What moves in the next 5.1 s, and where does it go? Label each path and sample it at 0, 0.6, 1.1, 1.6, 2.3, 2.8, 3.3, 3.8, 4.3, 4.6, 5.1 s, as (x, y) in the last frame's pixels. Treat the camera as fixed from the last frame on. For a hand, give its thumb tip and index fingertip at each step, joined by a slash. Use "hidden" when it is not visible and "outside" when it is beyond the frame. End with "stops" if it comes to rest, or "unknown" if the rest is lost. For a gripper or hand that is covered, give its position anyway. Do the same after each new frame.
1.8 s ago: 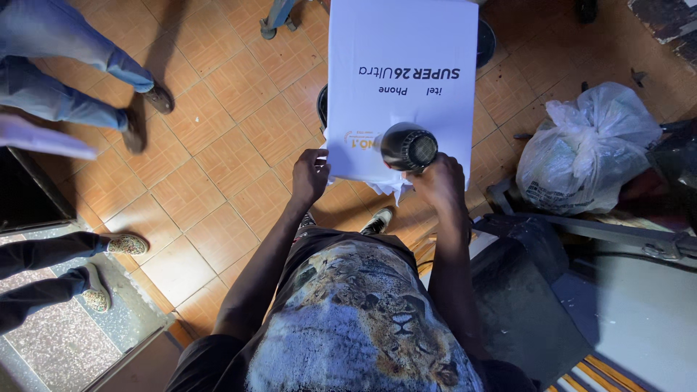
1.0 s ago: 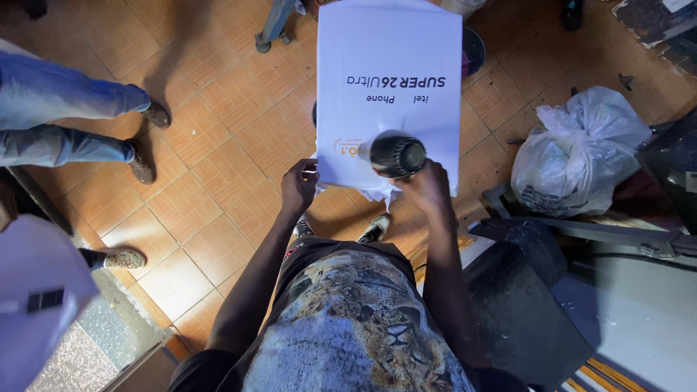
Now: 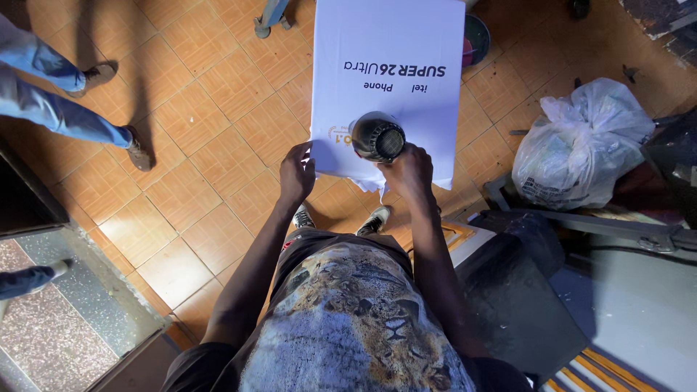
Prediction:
left hand: (313, 161)/(313, 143) (324, 149)/(311, 124) (339, 164)/(310, 134) (306, 162)/(296, 143) (304, 151)/(303, 138) (316, 150)/(303, 129) (341, 168)/(318, 136) (296, 156)/(301, 168) (301, 158)/(298, 149) stops

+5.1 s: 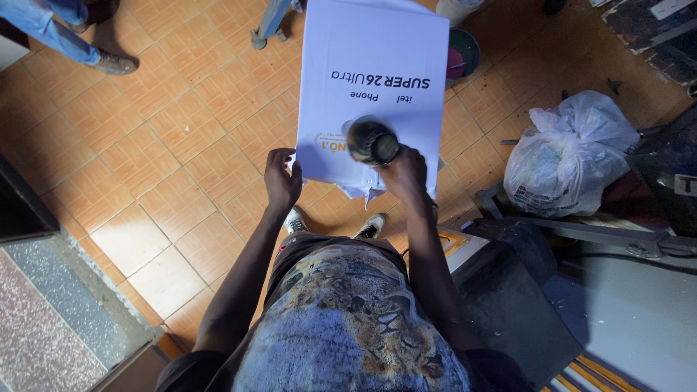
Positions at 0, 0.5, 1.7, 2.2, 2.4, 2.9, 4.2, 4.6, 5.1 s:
black hair dryer: (371, 142) (366, 150) (367, 153) (370, 149) (379, 148) (380, 146) (376, 158) (399, 165) (439, 150)
white printed shirt on a platen: (372, 95) (372, 92) (366, 94) (367, 96) (365, 95) (363, 93) outside outside hidden
left hand: (297, 162)/(295, 151) (322, 161)/(318, 140) (296, 162)/(299, 153) (304, 165)/(299, 148) (302, 172)/(299, 153) (302, 172)/(295, 150) (331, 137)/(342, 138) (356, 141)/(366, 141) (380, 166)/(370, 154)
right hand: (375, 164)/(387, 163) (365, 172)/(378, 173) (367, 172)/(381, 173) (366, 170)/(380, 170) (377, 173)/(392, 172) (381, 171)/(399, 168) (368, 181)/(373, 170) (400, 174)/(409, 162) (423, 171)/(437, 160)

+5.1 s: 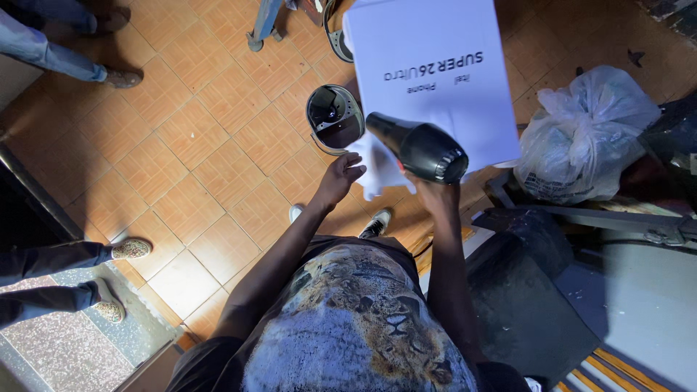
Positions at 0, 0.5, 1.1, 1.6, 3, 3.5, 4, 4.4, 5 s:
black hair dryer: (423, 148) (349, 157) (354, 151) (377, 150) (372, 157) (369, 163) (404, 147) (366, 158) (380, 157)
white printed shirt on a platen: (429, 85) (371, 94) (362, 94) (363, 93) (384, 93) (386, 89) (385, 93) (388, 90) (384, 96)
left hand: (366, 167)/(358, 155) (311, 175)/(303, 153) (308, 172)/(305, 157) (309, 172)/(306, 157) (328, 176)/(325, 168) (326, 170)/(325, 164) (311, 176)/(313, 161) (308, 168)/(310, 150) (314, 168)/(312, 151)
right hand: (407, 170)/(422, 158) (349, 174)/(360, 175) (352, 172)/(370, 168) (376, 174)/(393, 168) (373, 178)/(389, 175) (376, 183)/(389, 179) (407, 168)/(419, 169) (368, 178)/(383, 177) (374, 180)/(392, 176)

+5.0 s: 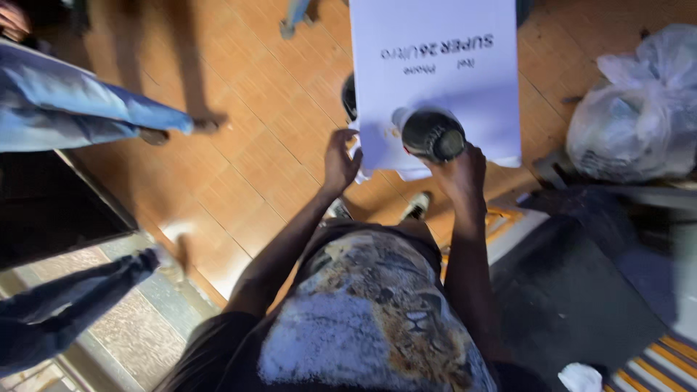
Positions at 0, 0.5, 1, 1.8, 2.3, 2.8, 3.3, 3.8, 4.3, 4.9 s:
black hair dryer: (431, 134) (445, 127) (453, 127) (401, 137) (435, 130) (396, 142) (430, 141) (432, 125) (417, 120) (413, 136)
white printed shirt on a platen: (436, 68) (457, 69) (463, 69) (419, 75) (420, 73) (423, 76) (419, 79) (411, 81) (415, 79) (425, 75)
left hand: (358, 149)/(356, 133) (365, 149)/(359, 130) (364, 139)/(358, 127) (341, 141)/(333, 124) (394, 166)/(386, 132) (362, 155)/(346, 138) (347, 159)/(350, 149) (343, 163)/(344, 156) (350, 166)/(347, 158) (357, 155)/(352, 143)
right hand: (425, 159)/(444, 154) (444, 149)/(461, 147) (452, 148)/(469, 146) (406, 154)/(418, 155) (429, 150)/(445, 149) (398, 160)/(410, 159) (426, 163)/(439, 160) (434, 150)/(449, 151) (420, 144)/(434, 138) (411, 155)/(426, 154)

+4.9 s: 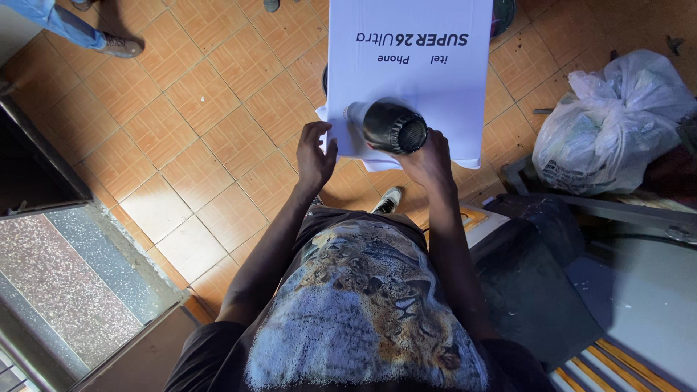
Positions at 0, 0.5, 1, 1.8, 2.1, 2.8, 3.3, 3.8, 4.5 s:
black hair dryer: (392, 127) (402, 131) (411, 130) (405, 139) (419, 110) (394, 125) (398, 135) (429, 147) (439, 136)
white printed shirt on a platen: (407, 61) (408, 60) (409, 61) (404, 61) (396, 56) outside outside outside hidden
left hand: (334, 140)/(330, 127) (345, 149)/(342, 136) (339, 137)/(336, 123) (328, 134)/(321, 114) (375, 151)/(362, 114) (365, 135)/(371, 133) (357, 118)/(372, 122) (408, 119)/(419, 113) (405, 113)/(419, 121)
right hand: (388, 146)/(403, 147) (392, 153)/(408, 151) (406, 147)/(422, 147) (403, 153)/(415, 157) (412, 131)/(428, 136) (379, 153)/(390, 138) (394, 162)/(408, 147) (420, 169)/(432, 153) (419, 158)/(431, 142)

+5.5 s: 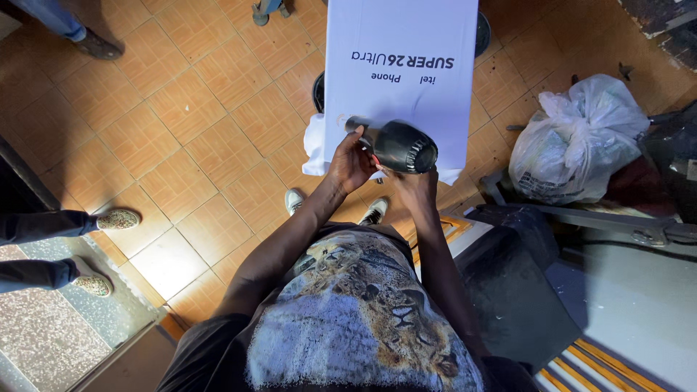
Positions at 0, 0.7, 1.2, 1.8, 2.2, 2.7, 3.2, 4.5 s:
black hair dryer: (399, 146) (379, 118) (372, 114) (393, 117) (408, 121) (410, 118) stops
left hand: (359, 127)/(371, 141) (331, 144)/(322, 126) (333, 149)/(325, 130) (334, 145)/(329, 135) (332, 138)/(331, 133) (333, 138)/(334, 131) (331, 135)/(333, 135) (314, 131)/(321, 141)
right hand: (378, 162)/(398, 162) (380, 143)/(391, 146) (378, 140)/(389, 141) (400, 144)/(410, 145) (413, 147)/(425, 152) (409, 143)/(427, 146) (408, 147)/(421, 146) (406, 142)/(419, 142)

